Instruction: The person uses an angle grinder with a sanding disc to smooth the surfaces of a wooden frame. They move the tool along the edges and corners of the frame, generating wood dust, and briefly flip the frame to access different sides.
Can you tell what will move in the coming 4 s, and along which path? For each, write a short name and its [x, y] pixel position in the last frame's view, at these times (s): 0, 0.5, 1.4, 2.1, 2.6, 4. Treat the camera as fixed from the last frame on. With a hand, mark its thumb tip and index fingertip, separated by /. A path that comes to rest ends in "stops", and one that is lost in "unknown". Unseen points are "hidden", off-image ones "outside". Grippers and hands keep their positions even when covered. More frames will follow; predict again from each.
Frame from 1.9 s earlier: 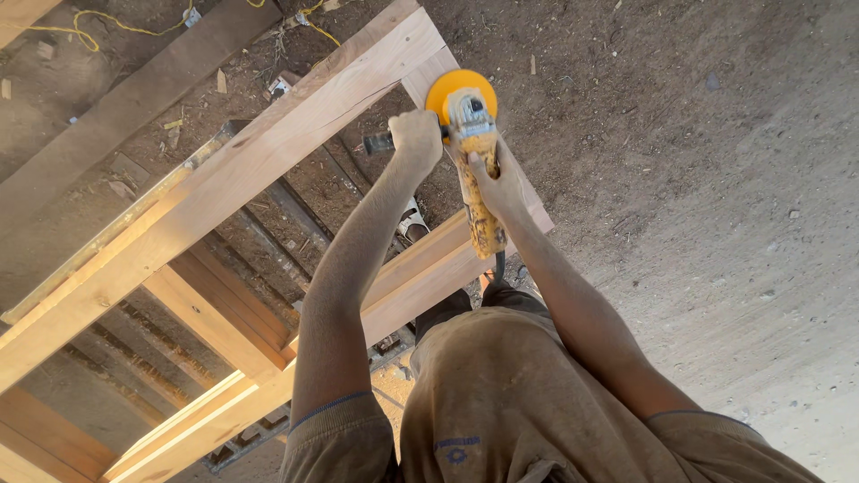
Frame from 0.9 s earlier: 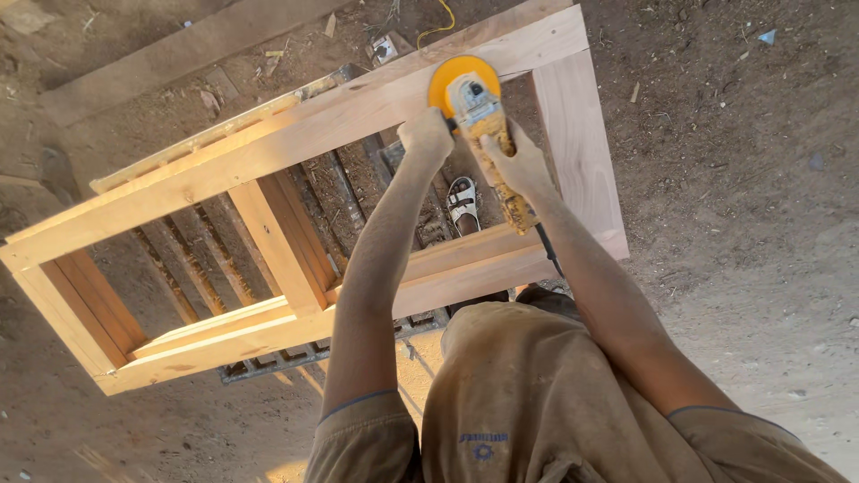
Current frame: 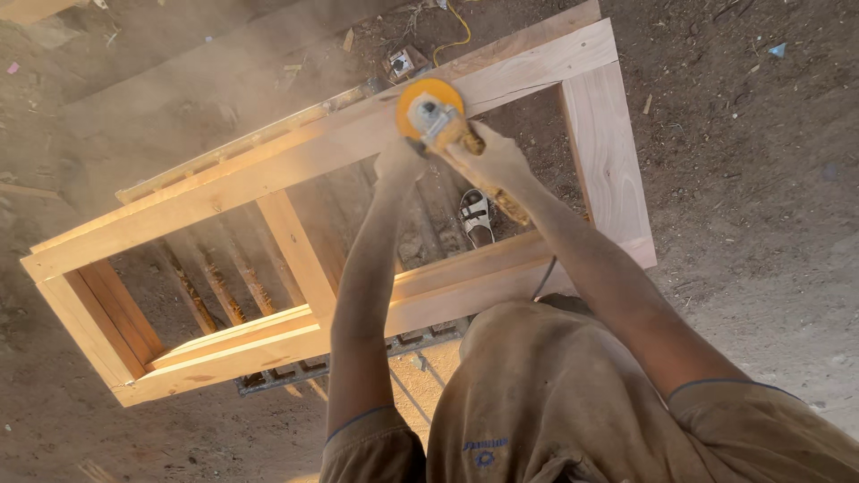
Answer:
yellow angle grinder with orange sanding disc: [454, 134] [446, 141] [510, 128] [495, 122] [417, 163] [640, 243]
left hand: [427, 155]/[419, 152] [428, 162]/[413, 161] [478, 144]/[470, 140] [447, 120]/[452, 125] [389, 183]/[384, 186] [590, 235]/[583, 228]
right hand: [450, 151]/[467, 131] [442, 157]/[461, 129] [508, 140]/[528, 114] [495, 133]/[512, 112] [411, 179]/[431, 153] [646, 260]/[660, 243]

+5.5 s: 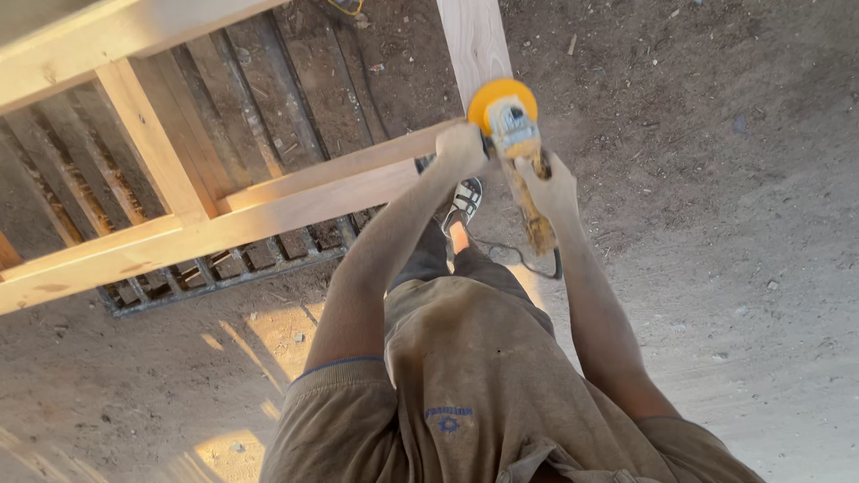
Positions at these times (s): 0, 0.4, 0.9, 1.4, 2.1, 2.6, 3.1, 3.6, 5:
yellow angle grinder with orange sanding disc: [519, 148] [519, 167] [410, 229] [267, 314] [220, 269] [154, 148] [131, 129] [133, 107] [175, 227]
left hand: [491, 158]/[473, 151] [481, 169]/[477, 166] [388, 236]/[381, 234] [254, 320]/[250, 322] [208, 284]/[209, 286] [149, 165]/[151, 165] [124, 140]/[123, 134] [130, 137]/[130, 134] [176, 250]/[176, 249]
right hand: [519, 161]/[536, 152] [517, 179]/[535, 167] [408, 245]/[426, 226] [245, 341]/[269, 327] [193, 282]/[228, 273] [113, 152]/[159, 156] [74, 116]/[121, 121] [101, 110]/[146, 121] [135, 239]/[170, 235]

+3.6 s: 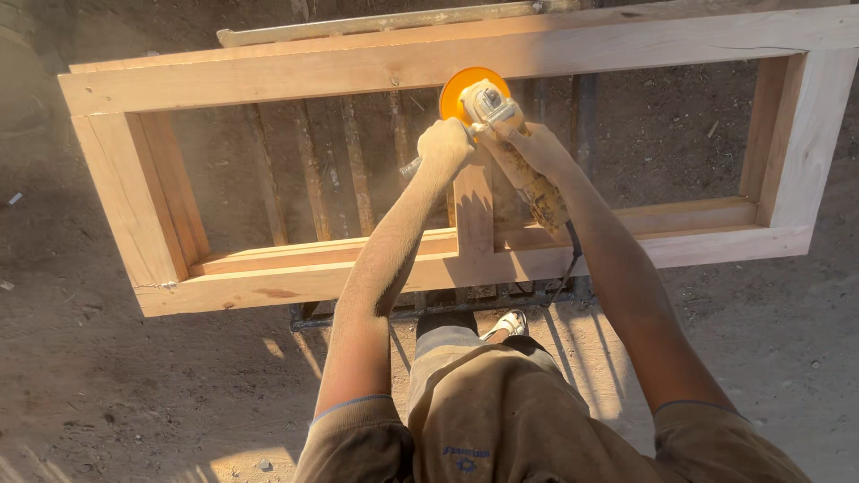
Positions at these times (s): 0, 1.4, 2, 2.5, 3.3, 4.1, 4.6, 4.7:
yellow angle grinder with orange sanding disc: [503, 133] [490, 259] [510, 286] [516, 144] [512, 314] [504, 125] [366, 98] [387, 103]
left hand: [468, 158]/[459, 153] [463, 279]/[452, 275] [486, 302]/[475, 301] [477, 158]/[466, 152] [489, 330]/[479, 328] [465, 146]/[454, 141] [348, 120]/[328, 128] [362, 118]/[345, 124]
right hand: [502, 135]/[506, 149] [483, 272]/[490, 268] [506, 299]/[517, 287] [509, 142]/[515, 148] [508, 329]/[518, 312] [497, 124]/[505, 133] [347, 99]/[377, 108] [370, 96]/[393, 107]

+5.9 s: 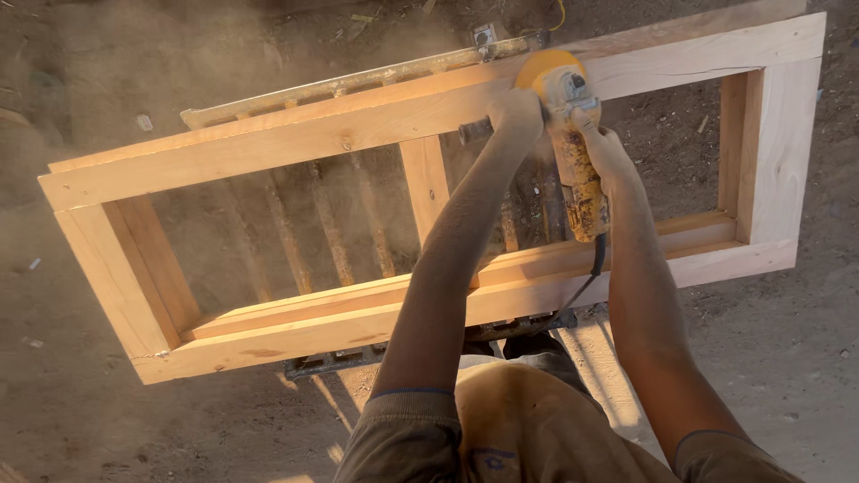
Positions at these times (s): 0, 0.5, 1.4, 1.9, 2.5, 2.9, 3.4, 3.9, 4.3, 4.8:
yellow angle grinder with orange sanding disc: [573, 134] [345, 170] [578, 158] [477, 172] [374, 186] [447, 196] [440, 193] [451, 188] [536, 163] [412, 184]
left hand: [536, 119]/[536, 119] [322, 184]/[307, 190] [535, 150]/[533, 145] [441, 176]/[432, 173] [358, 195]/[340, 199] [413, 200]/[402, 197] [406, 203]/[398, 196] [415, 199]/[405, 194] [497, 154]/[496, 151] [382, 196]/[369, 195]
right hand: [576, 115]/[574, 134] [322, 175]/[347, 179] [584, 151]/[587, 140] [476, 172]/[491, 153] [368, 192]/[385, 162] [440, 196]/[441, 179] [438, 213]/[441, 196] [449, 194]/[463, 171] [535, 156]/[540, 144] [403, 191]/[417, 167]

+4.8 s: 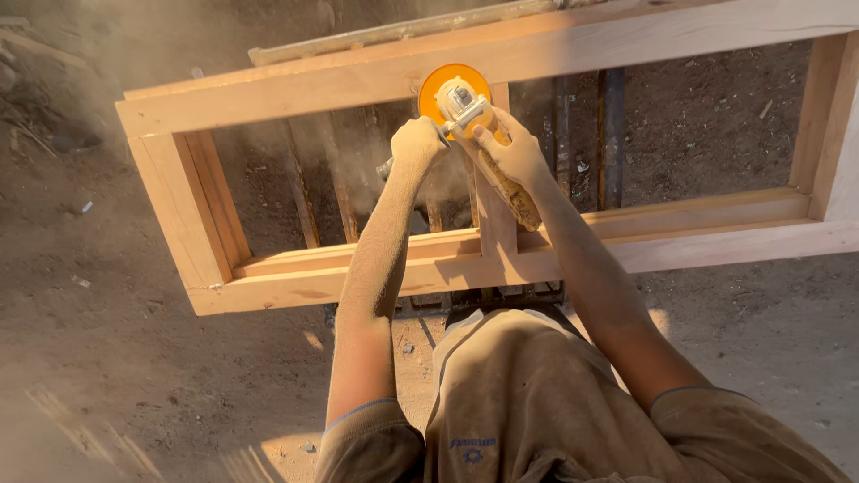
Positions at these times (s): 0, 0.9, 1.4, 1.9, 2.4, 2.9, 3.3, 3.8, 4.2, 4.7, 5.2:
yellow angle grinder with orange sanding disc: [479, 129] [549, 327] [407, 330] [248, 349] [262, 341] [218, 341] [210, 328] [205, 330] [234, 335] [211, 330] [289, 337]
left hand: [444, 142]/[430, 142] [519, 312]/[513, 310] [386, 326]/[375, 320] [245, 349]/[242, 352] [251, 342]/[248, 344] [210, 348]/[209, 346] [207, 336]/[207, 335] [200, 337]/[200, 336] [224, 341]/[222, 338] [206, 333]/[201, 336] [277, 336]/[273, 334]
right hand: [475, 129]/[489, 108] [551, 342]/[560, 320] [400, 356]/[410, 326] [222, 381]/[240, 345] [238, 368]/[259, 336] [190, 365]/[212, 332] [184, 356]/[206, 326] [174, 359]/[197, 327] [202, 361]/[226, 330] [185, 356]/[210, 323] [266, 361]/[289, 331]

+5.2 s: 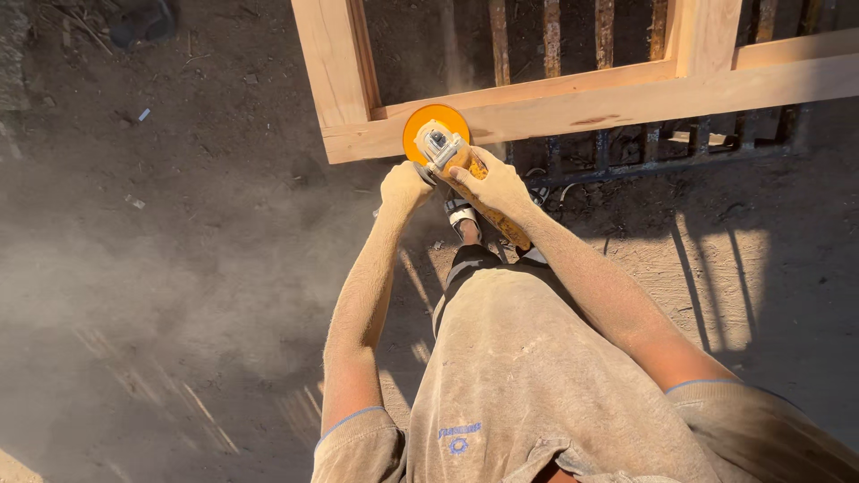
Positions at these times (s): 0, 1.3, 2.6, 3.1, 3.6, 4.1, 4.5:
yellow angle grinder with orange sanding disc: [458, 164] [761, 141] [342, 173] [381, 169] [377, 182] [469, 183] [567, 171]
left hand: [432, 173]/[420, 178] [711, 130]/[704, 130] [330, 195]/[328, 199] [365, 195]/[361, 195] [358, 203]/[353, 202] [438, 199]/[431, 198] [526, 186]/[515, 179]
right hand: [453, 172]/[467, 148] [781, 136]/[764, 136] [334, 188]/[350, 163] [370, 187]/[385, 165] [363, 197]/[380, 175] [457, 192]/[473, 175] [569, 180]/[582, 167]

